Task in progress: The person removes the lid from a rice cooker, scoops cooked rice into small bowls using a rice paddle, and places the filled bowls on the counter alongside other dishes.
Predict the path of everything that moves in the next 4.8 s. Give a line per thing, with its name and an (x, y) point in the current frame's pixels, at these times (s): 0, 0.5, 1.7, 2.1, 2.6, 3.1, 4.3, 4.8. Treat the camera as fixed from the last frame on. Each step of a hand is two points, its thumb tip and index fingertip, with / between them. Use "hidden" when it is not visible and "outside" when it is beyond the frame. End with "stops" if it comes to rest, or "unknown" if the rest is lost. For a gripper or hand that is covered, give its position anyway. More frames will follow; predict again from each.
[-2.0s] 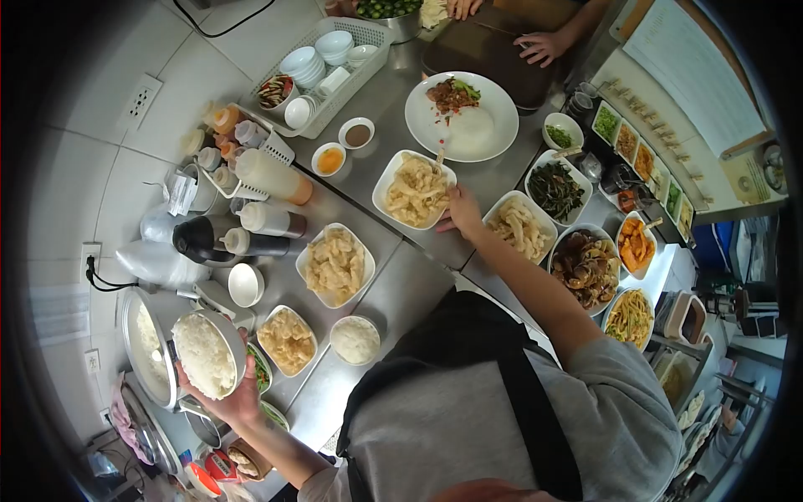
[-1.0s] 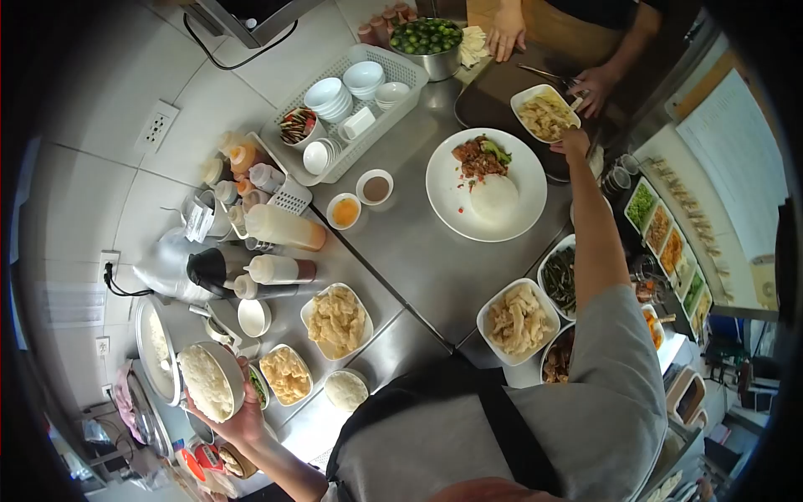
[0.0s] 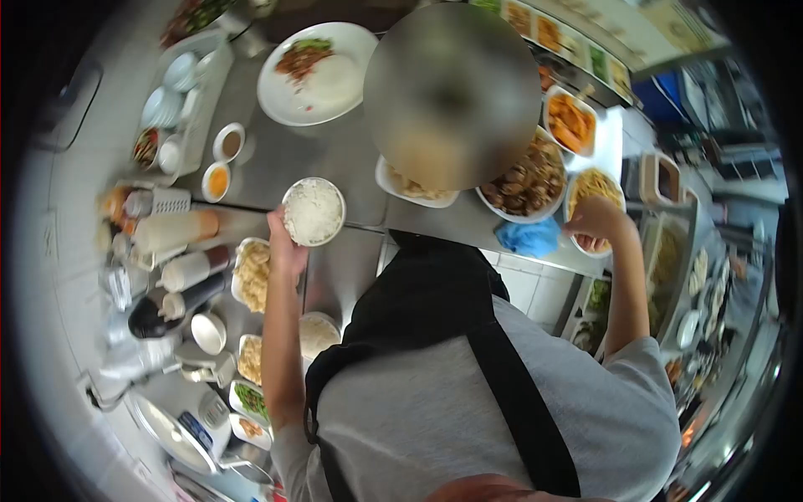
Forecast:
blue cloth: (527, 237) (538, 241) (321, 23) (314, 13) (281, 53) (287, 57) (680, 223) (537, 246)
large white plate with rice and meat: (316, 73) (316, 73) (307, 78) (325, 97) (326, 99) (326, 100) (309, 82) (308, 83)
left hand: (275, 206)/(299, 195) (283, 166)/(289, 167) (279, 126)/(264, 117) (267, 81)/(263, 75) (264, 102)/(267, 103) (266, 97)/(267, 97) (247, 103)/(245, 104) unknown
right hand: (566, 230)/(574, 234) (567, 243)/(565, 234) (310, 21)/(310, 9) (291, 4)/outside (275, 83)/(260, 89) (316, 48)/(300, 66) (704, 214)/(703, 191) (543, 229)/(545, 210)

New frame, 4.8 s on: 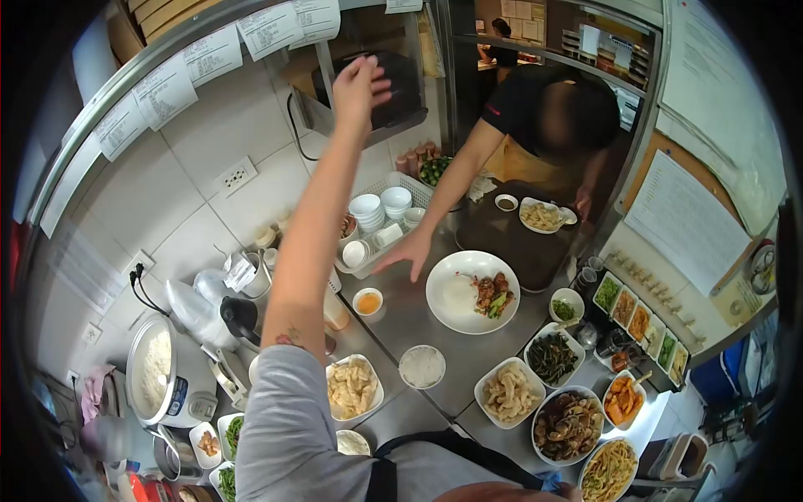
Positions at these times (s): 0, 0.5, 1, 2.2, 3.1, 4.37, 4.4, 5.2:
blue cloth: (550, 481) (541, 483) hidden (517, 493) stops
paper order ticket: (404, 5) (429, 37) (404, 435) (404, 424) (405, 431) hidden hidden hidden
left hand: (373, 59)/(369, 60) (407, 25)/(399, 18) (396, 447)/(400, 423) (409, 437)/(399, 417) (412, 442)/(400, 421) (210, 299)/(202, 287) (207, 311)/(202, 300) (210, 479)/(213, 473)
right hand: (561, 471)/(570, 458) (550, 486)/(561, 474) (473, 432)/(481, 431) (425, 422)/(428, 419) (424, 419)/(428, 411) (332, 405)/(332, 401) (329, 411)/(329, 407) (253, 488)/(253, 481)

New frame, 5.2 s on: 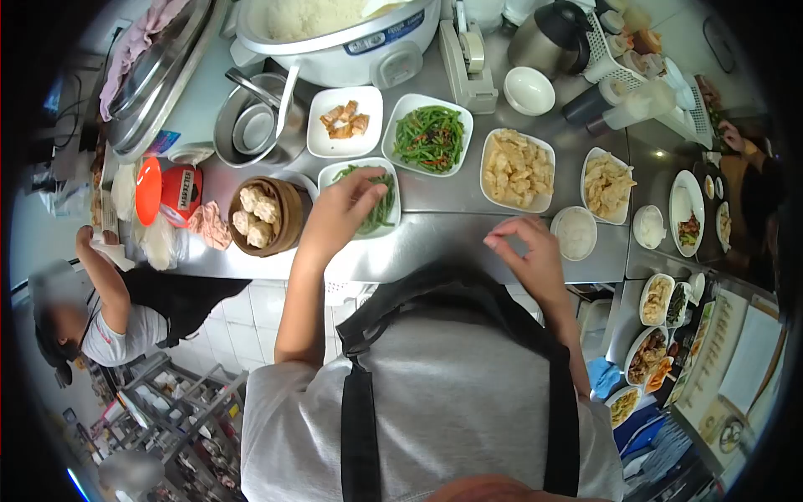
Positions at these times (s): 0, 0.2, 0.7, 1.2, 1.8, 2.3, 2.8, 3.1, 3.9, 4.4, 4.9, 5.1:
small white bowl: (529, 90) (529, 90) (529, 90) (533, 93) (525, 85) (354, 177) (287, 180) (367, 168) (439, 160) (260, 59) outside outside
white rice paddle: (381, 6) (381, 6) hidden hidden hidden outside outside (675, 252) (655, 227) (715, 164) outside outside
left hand: (382, 191)/(381, 178) (366, 170)/(372, 155) (482, 227)/(487, 215) (530, 84)/(526, 58) (524, 92)/(520, 76) (312, 176)/(350, 151) (246, 169)/(289, 144) (341, 141)/(383, 123) (427, 145)/(451, 131) (193, 66)/(243, 41) outside outside
right hand: (493, 244)/(499, 233) (474, 242)/(476, 225) (581, 253)/(584, 250) (715, 293)/(712, 274) (692, 236)/(691, 229) outside (492, 24)/outside (659, 266)/(675, 264) (642, 258)/(656, 242) (698, 196)/(707, 187) outside outside

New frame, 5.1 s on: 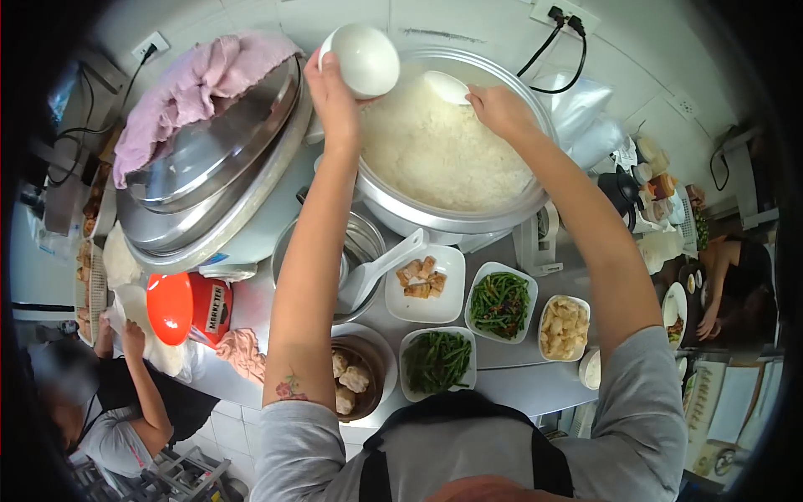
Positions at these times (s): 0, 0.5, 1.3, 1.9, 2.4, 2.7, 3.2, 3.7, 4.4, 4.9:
small white bowl: (360, 60) (365, 63) (363, 61) (364, 63) (405, 111) (462, 126) (446, 125) (438, 121) (358, 66) (357, 66)
white rice paddle: (450, 88) (448, 77) (398, 118) (403, 152) (496, 152) (499, 112) (480, 91) (487, 96) (433, 92) (424, 119)
left hand: (325, 56)/(329, 48) (317, 57)/(346, 47) (318, 49)/(337, 40) (339, 47)/(337, 40) (401, 85)/(391, 84) (433, 97)/(448, 110) (404, 100)/(440, 105) (396, 99)/(440, 98) (310, 70)/(353, 53) (309, 69)/(352, 52)
right hand: (471, 97)/(471, 96) (463, 89)/(465, 86) (423, 121)/(425, 125) (432, 158)/(428, 160) (521, 148)/(529, 159) (513, 93)/(524, 106) (551, 117)/(522, 92) (541, 118)/(522, 96) (459, 95)/(452, 88) (447, 118)/(444, 118)

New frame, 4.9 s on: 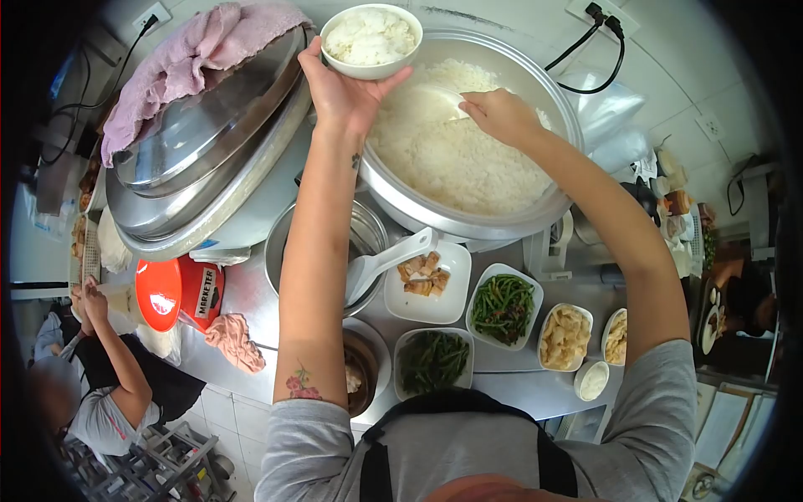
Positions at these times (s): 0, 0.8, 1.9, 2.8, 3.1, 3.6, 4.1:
small white bowl: (371, 40) (383, 44) (421, 90) (431, 86) (413, 83) (423, 93) (426, 99)
white rice paddle: (442, 105) (461, 169) (444, 91) (509, 54) (449, 87) (449, 58) (446, 94)
left hand: (315, 40)/(367, 25) (327, 38)/(380, 29) (402, 66)/(397, 66) (384, 68)/(433, 66) (373, 77)/(395, 55) (386, 76)/(416, 53) (383, 71)/(438, 65)
right hand: (467, 106)/(463, 105) (486, 168)/(477, 163) (462, 175)/(473, 116) (545, 111)/(534, 59) (439, 149)/(461, 99) (515, 125)/(491, 64) (514, 127)/(483, 100)

